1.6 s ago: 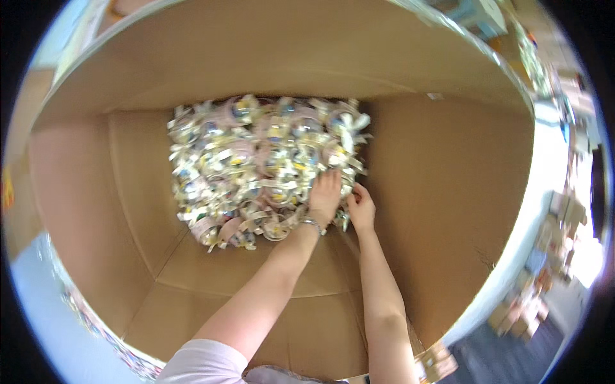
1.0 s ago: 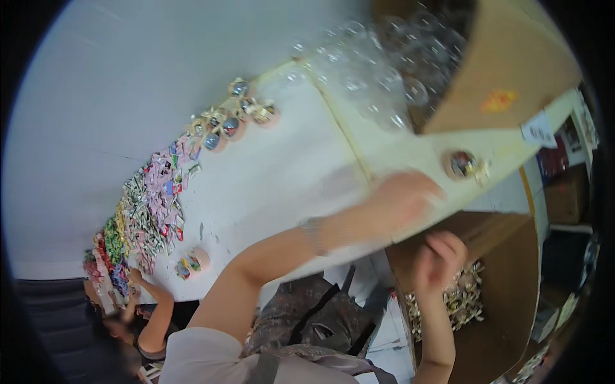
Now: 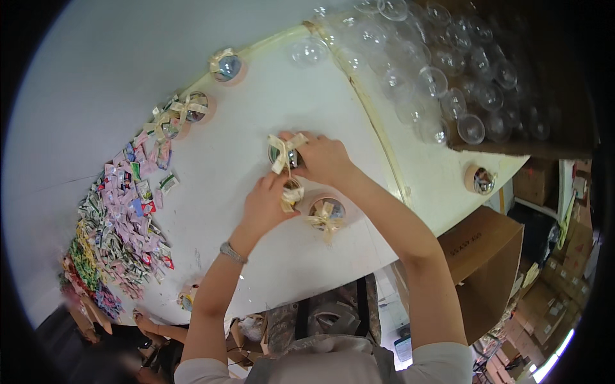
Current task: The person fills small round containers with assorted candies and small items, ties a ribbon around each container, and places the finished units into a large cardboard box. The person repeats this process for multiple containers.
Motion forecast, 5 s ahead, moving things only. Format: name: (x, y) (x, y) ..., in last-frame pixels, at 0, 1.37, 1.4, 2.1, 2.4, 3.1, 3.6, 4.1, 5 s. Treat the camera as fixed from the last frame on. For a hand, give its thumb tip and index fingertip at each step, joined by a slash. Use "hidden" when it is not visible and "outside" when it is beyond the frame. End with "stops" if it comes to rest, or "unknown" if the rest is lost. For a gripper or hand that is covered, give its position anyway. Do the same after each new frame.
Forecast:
pink candy container with dome lid and bow: (285, 154) (458, 297) (455, 295) (454, 281) stops
pink candy container with dome lid and bow: (327, 213) (439, 309) (436, 307) (438, 282) (437, 288) (444, 286) stops
pink candy container with dome lid and bow: (290, 195) (445, 304) (443, 303) (431, 293) (431, 294) (447, 302) (431, 294) stops
left hand: (293, 212)/(287, 177) (436, 299)/(432, 289) (434, 298)/(429, 290) (419, 293)/(421, 271) (416, 294)/(422, 271) (433, 307)/(446, 293) (419, 289)/(431, 283) (415, 297)/(419, 295) (190, 131)/(155, 114)
right hand: (297, 174)/(289, 136) (454, 300)/(449, 292) (451, 298)/(446, 291) (448, 279)/(455, 285) (446, 277)/(449, 281) (441, 303)/(436, 294) (426, 297)/(415, 294) (406, 293)/(404, 296) (240, 85)/(229, 51)

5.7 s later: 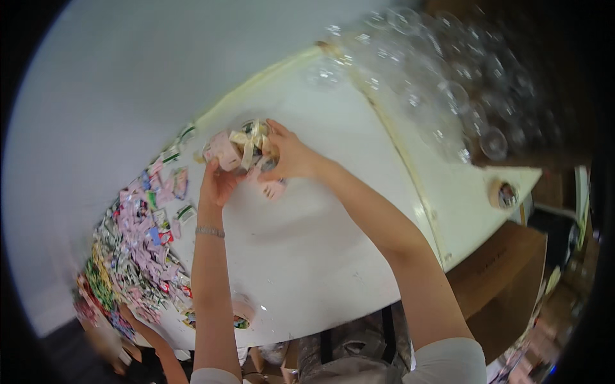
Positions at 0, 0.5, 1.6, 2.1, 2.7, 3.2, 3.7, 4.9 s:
pink candy container with dome lid and bow: (255, 139) (416, 224) (445, 320) (445, 320) hidden hidden hidden hidden
pink candy container with dome lid and bow: (269, 178) (398, 286) (431, 331) (435, 330) hidden hidden hidden hidden
pink candy container with dome lid and bow: (223, 151) (378, 230) (438, 316) (431, 320) hidden hidden hidden hidden
left hand: (214, 156)/(228, 143) (368, 249)/(393, 222) (434, 324)/(441, 310) (424, 328)/(436, 318) (451, 360)/(461, 354) (311, 320)/(307, 306) (309, 327)/(304, 313) (300, 318)/(291, 307)
right hand: (262, 178)/(265, 152) (387, 302)/(410, 276) (432, 327)/(435, 327) (425, 332)/(433, 325) (453, 319)/(461, 312) (383, 284)/(387, 280) (376, 281)/(381, 274) (394, 76)/(398, 68)

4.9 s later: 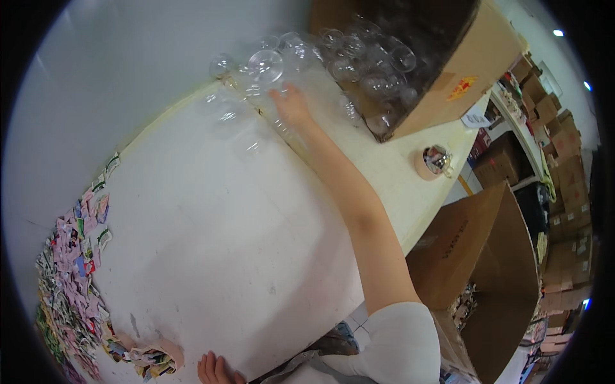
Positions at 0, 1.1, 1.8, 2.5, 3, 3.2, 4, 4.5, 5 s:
pink candy container with cream ribbon: (159, 359) (159, 359) (159, 359) (159, 359) (159, 359) (159, 359) (159, 359) (185, 337) (227, 371)
clear plastic dome lid: hidden hidden hidden (188, 275) (189, 284) (189, 286) (221, 296) (213, 295) (241, 362)
clear plastic dome lid: hidden hidden hidden hidden hidden (191, 236) (199, 262) stops
left hand: (236, 372)/(220, 357) (240, 367)/(227, 357) (237, 368)/(230, 366) (203, 299)/(149, 285) (209, 288)/(163, 277) (209, 290)/(163, 278) (200, 369)/(166, 373) (219, 339)/(167, 318) (258, 365)/(226, 347)
right hand: (275, 91)/(282, 87) (203, 118)/(216, 113) (90, 197)/(84, 189) (183, 270)/(196, 259) (190, 289)/(199, 288) (187, 235)/(199, 242) (231, 305)/(211, 282) (219, 316)/(202, 280) (261, 376)/(228, 357)

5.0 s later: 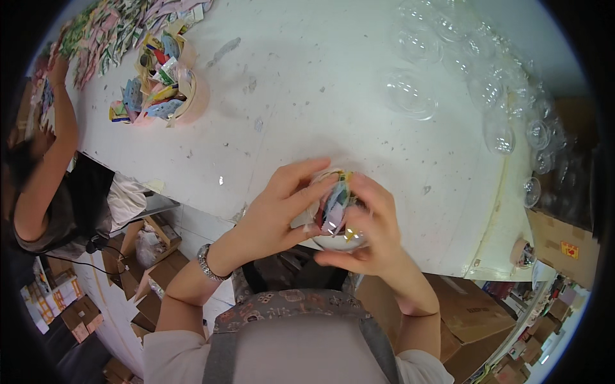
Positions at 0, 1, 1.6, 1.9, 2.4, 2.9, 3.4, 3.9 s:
pink candy container with cream ribbon: (334, 207) (344, 212) (354, 214) (354, 217) (341, 214) (329, 202) (348, 191) (335, 184)
clear plastic dome lid: (342, 213) (354, 211) (350, 207) (346, 209) (342, 209) (330, 201) (327, 187) (314, 183)
left hand: (318, 229)/(334, 179) (322, 199)/(332, 179) (307, 186)/(315, 176) (313, 171)/(325, 163) (322, 190)/(326, 167) (327, 204)/(325, 136) (316, 201)/(331, 113) (316, 222)/(322, 143)
right hand: (323, 247)/(354, 194) (336, 240)/(350, 200) (334, 229)/(346, 200) (333, 230)/(345, 204) (325, 234)/(335, 199) (323, 232)/(342, 165) (326, 219)/(332, 147) (331, 212)/(330, 162)

